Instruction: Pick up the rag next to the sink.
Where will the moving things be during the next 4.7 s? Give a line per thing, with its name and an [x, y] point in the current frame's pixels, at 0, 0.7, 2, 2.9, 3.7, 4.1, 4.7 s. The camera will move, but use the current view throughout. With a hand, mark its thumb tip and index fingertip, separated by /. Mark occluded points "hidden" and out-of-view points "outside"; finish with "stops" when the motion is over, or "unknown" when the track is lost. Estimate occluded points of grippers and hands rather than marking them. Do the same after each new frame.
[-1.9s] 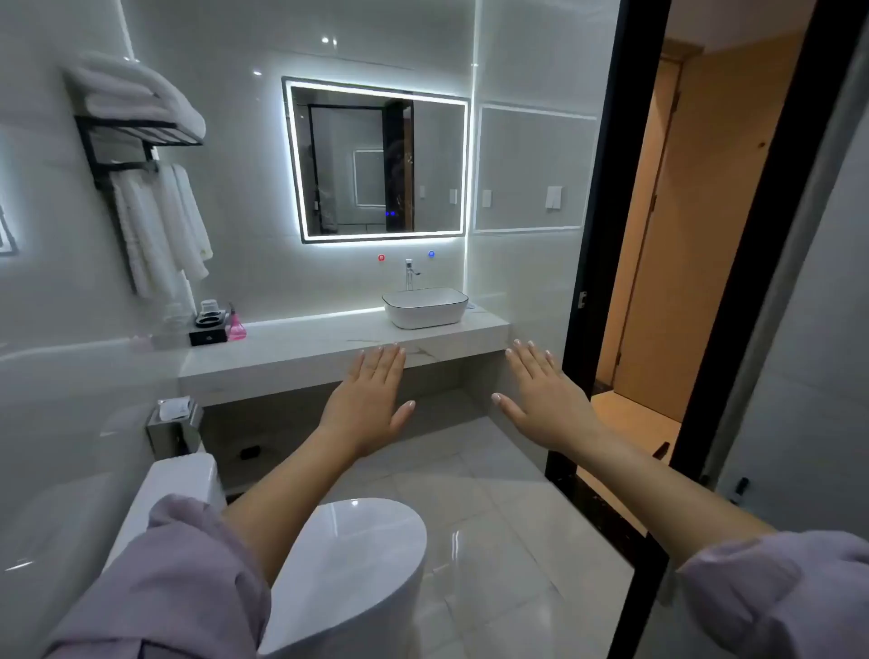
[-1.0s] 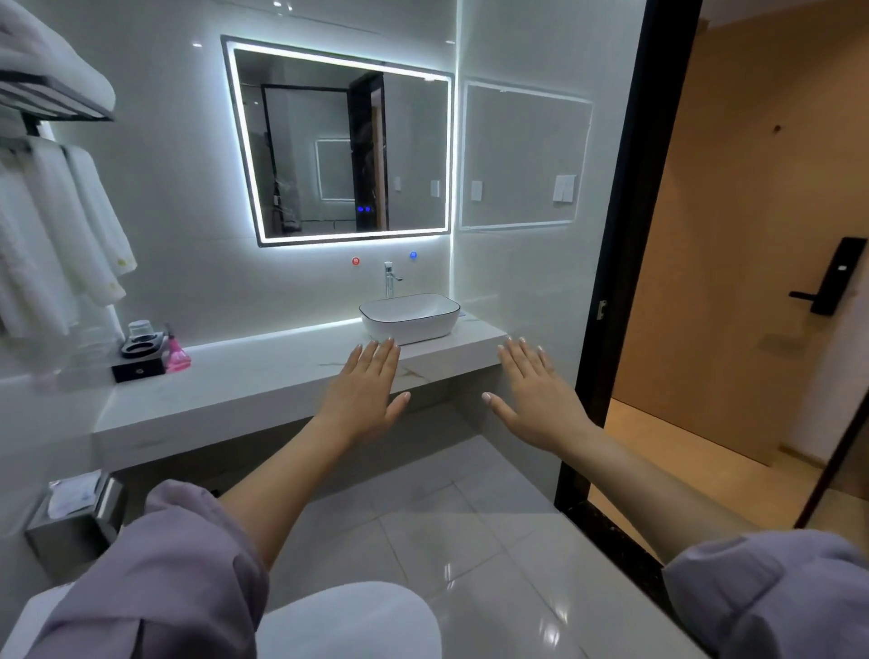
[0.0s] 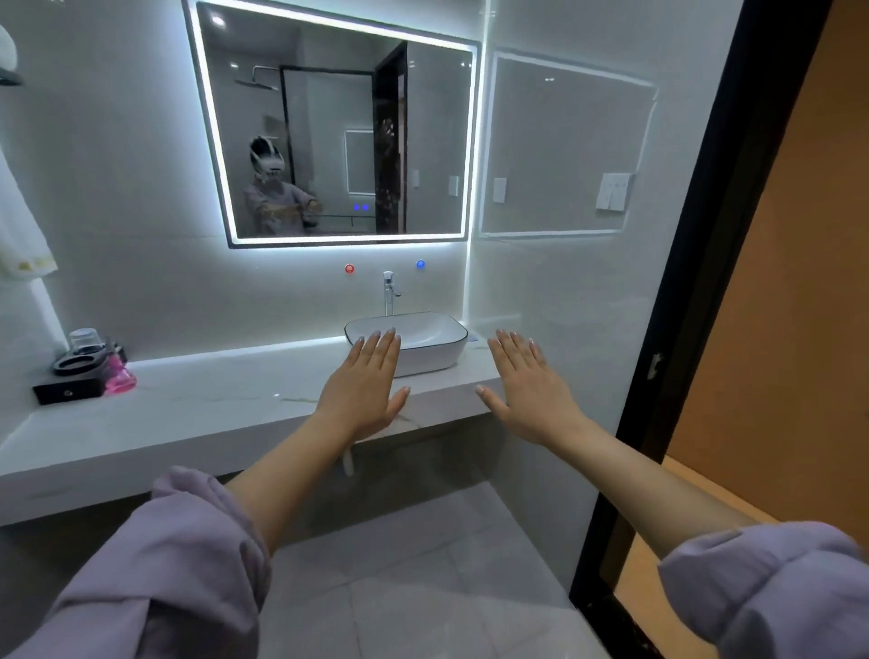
left hand: [412, 379]/[398, 329] [471, 353]/[457, 316] [437, 285]/[428, 264] [429, 273]/[418, 257] [418, 269]/[411, 253] [427, 273]/[418, 259] [438, 288]/[431, 277]
right hand: [479, 382]/[496, 332] [523, 351]/[532, 315] [466, 282]/[470, 264] [451, 276]/[452, 263] [441, 272]/[446, 259] [452, 278]/[457, 267] [461, 298]/[466, 292]

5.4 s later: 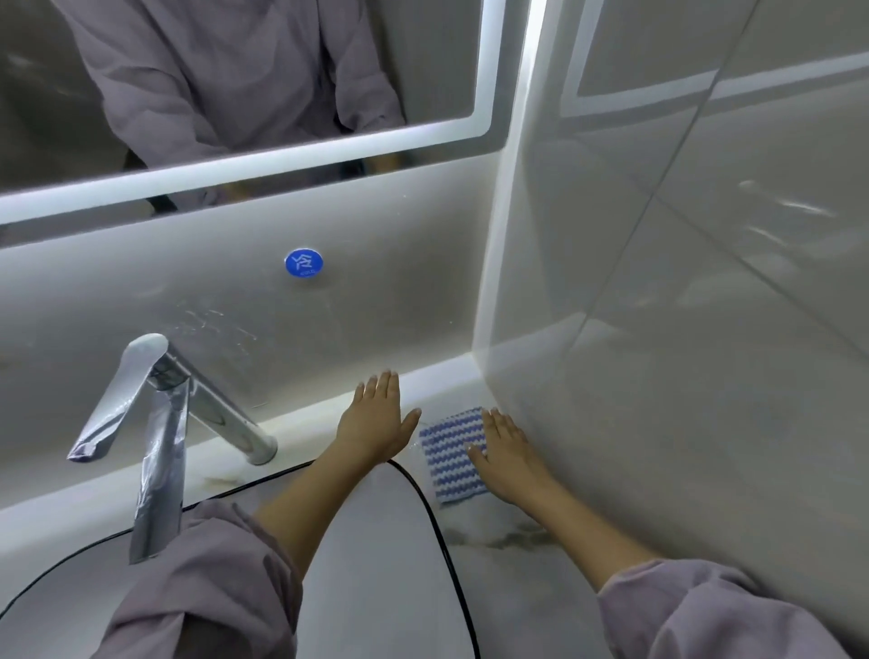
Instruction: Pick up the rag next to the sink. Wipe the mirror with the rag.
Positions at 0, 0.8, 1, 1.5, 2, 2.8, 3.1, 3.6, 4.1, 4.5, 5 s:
blue and white striped rag: [456, 454] [460, 454] [461, 454] [459, 456] [453, 396] [293, 521] outside outside hidden hidden hidden
left hand: [416, 406]/[392, 369] [436, 427]/[419, 416] [434, 435]/[420, 423] [437, 450]/[424, 445] [432, 386]/[428, 384] [236, 475]/[246, 476] [38, 619]/[48, 618] outside unknown
right hand: [468, 441]/[488, 408] [478, 445]/[495, 423] [478, 446]/[491, 427] [477, 447]/[479, 449] [468, 392]/[463, 390] [342, 475]/[341, 444] [207, 586]/[221, 539] outside outside unknown

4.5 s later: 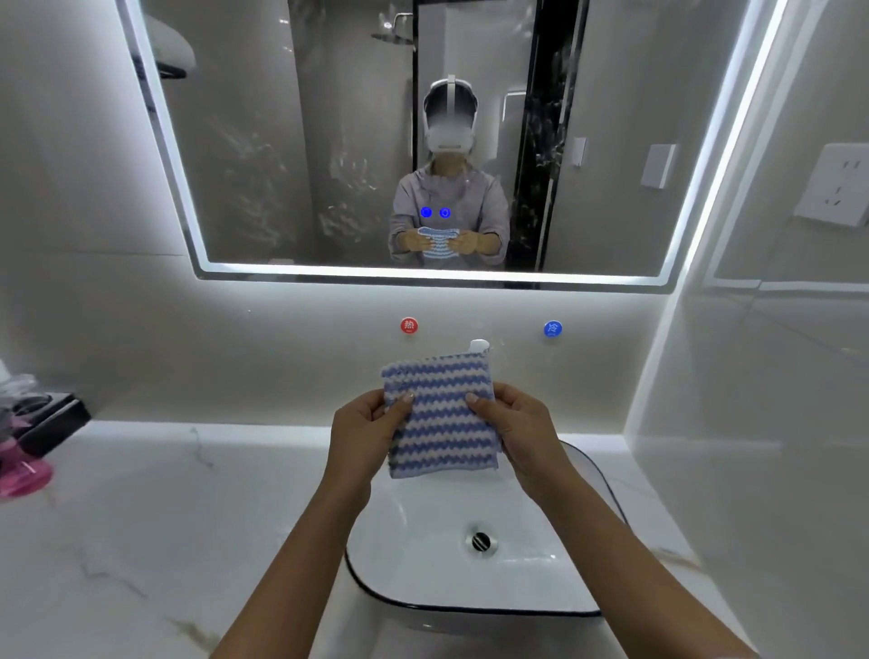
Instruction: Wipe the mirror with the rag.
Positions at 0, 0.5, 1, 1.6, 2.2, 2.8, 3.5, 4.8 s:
blue and white striped rag: [440, 416] [272, 387] [248, 368] [277, 349] [249, 349] [170, 327] [227, 269] [268, 186]
left hand: [408, 391]/[412, 392] [242, 363]/[243, 362] [218, 346]/[221, 348] [246, 329]/[252, 329] [225, 326]/[231, 327] [151, 302]/[154, 303] [167, 263]/[170, 248] [211, 200]/[200, 162]
right hand: [467, 396]/[465, 389] [300, 369]/[306, 366] [274, 351]/[278, 350] [293, 333]/[297, 331] [251, 331]/[255, 334] [179, 306]/[185, 315] [232, 256]/[233, 252] [245, 196]/[257, 167]

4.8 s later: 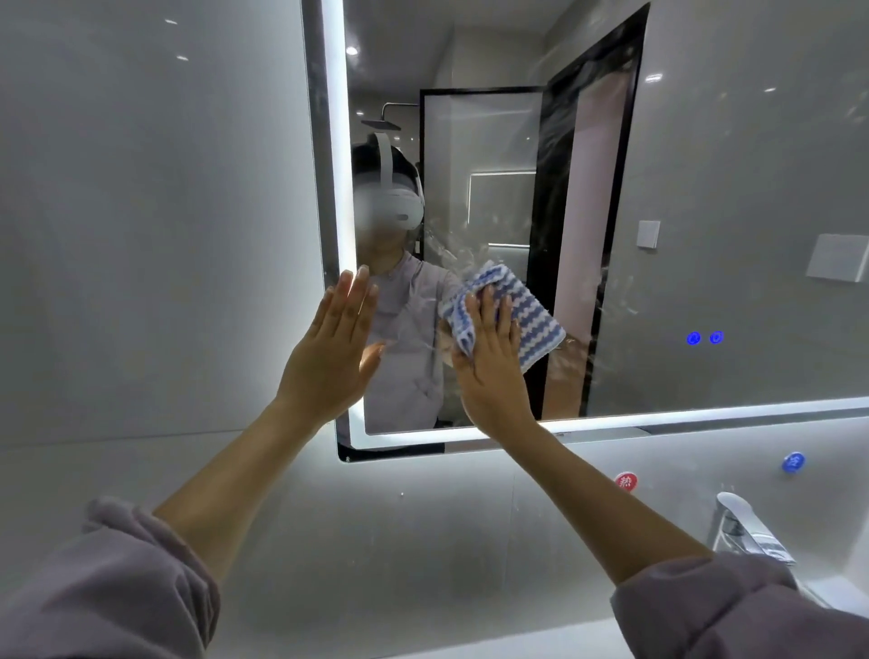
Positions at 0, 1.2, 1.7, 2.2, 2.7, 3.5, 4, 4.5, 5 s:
blue and white striped rag: [502, 321] [493, 351] [480, 407] [463, 360] [457, 246] [475, 411] [475, 424] [438, 408] [503, 393]
right hand: [458, 336]/[479, 292] [447, 371]/[459, 320] [440, 431]/[444, 385] [424, 379]/[420, 333] [410, 265]/[416, 210] [437, 435]/[438, 390] [436, 447]/[438, 401] [406, 428]/[401, 385] [472, 417]/[463, 375]

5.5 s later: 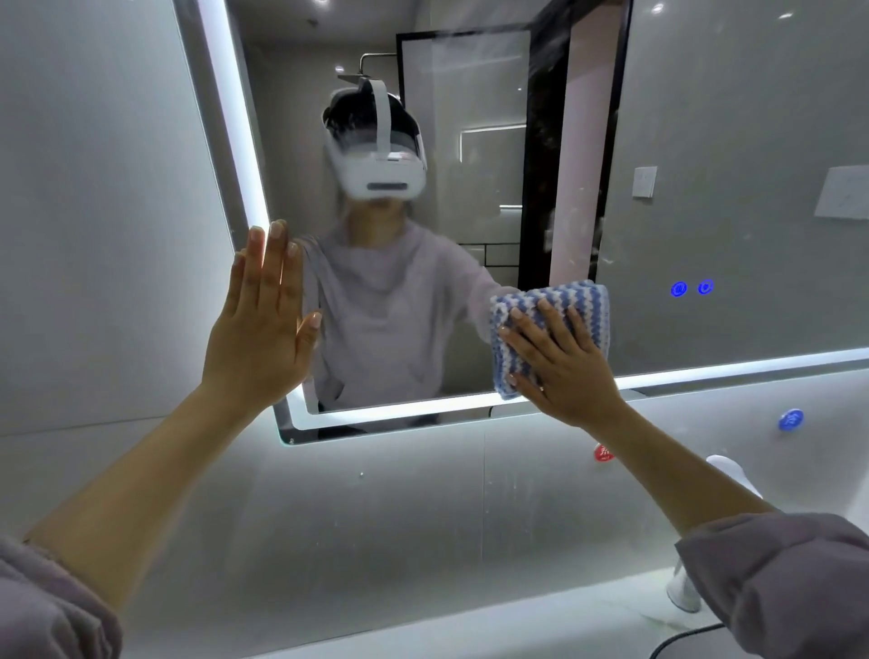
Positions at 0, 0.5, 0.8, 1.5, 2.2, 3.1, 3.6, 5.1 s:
blue and white striped rag: [550, 338] [638, 324] [639, 323] [451, 294] [469, 280] [639, 258] [516, 316] [640, 355]
right hand: [511, 366]/[507, 317] [593, 342]/[608, 290] [593, 338]/[608, 287] [404, 325]/[396, 271] [426, 312]/[417, 254] [593, 276]/[603, 224] [468, 342]/[474, 285] [598, 375]/[604, 332]

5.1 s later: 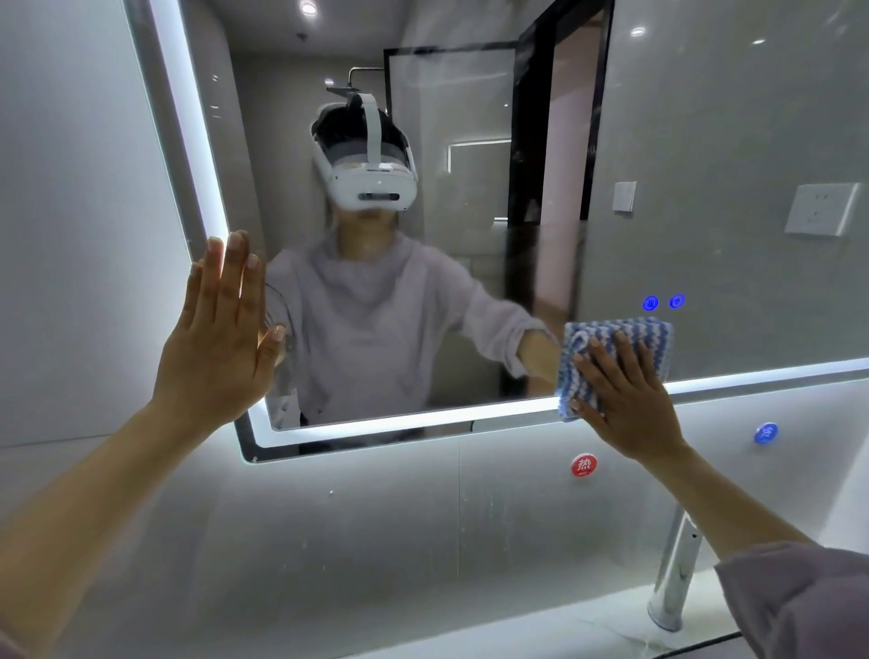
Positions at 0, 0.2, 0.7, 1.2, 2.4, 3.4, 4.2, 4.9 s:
blue and white striped rag: [615, 368] [623, 368] [555, 379] [378, 401] [590, 351] [398, 298] [525, 271] [600, 243]
right hand: [574, 388]/[580, 345] [582, 388]/[587, 340] [509, 397]/[522, 346] [336, 433]/[330, 379] [556, 365]/[571, 315] [345, 321]/[344, 266] [481, 292]/[489, 233] [553, 251]/[586, 199]

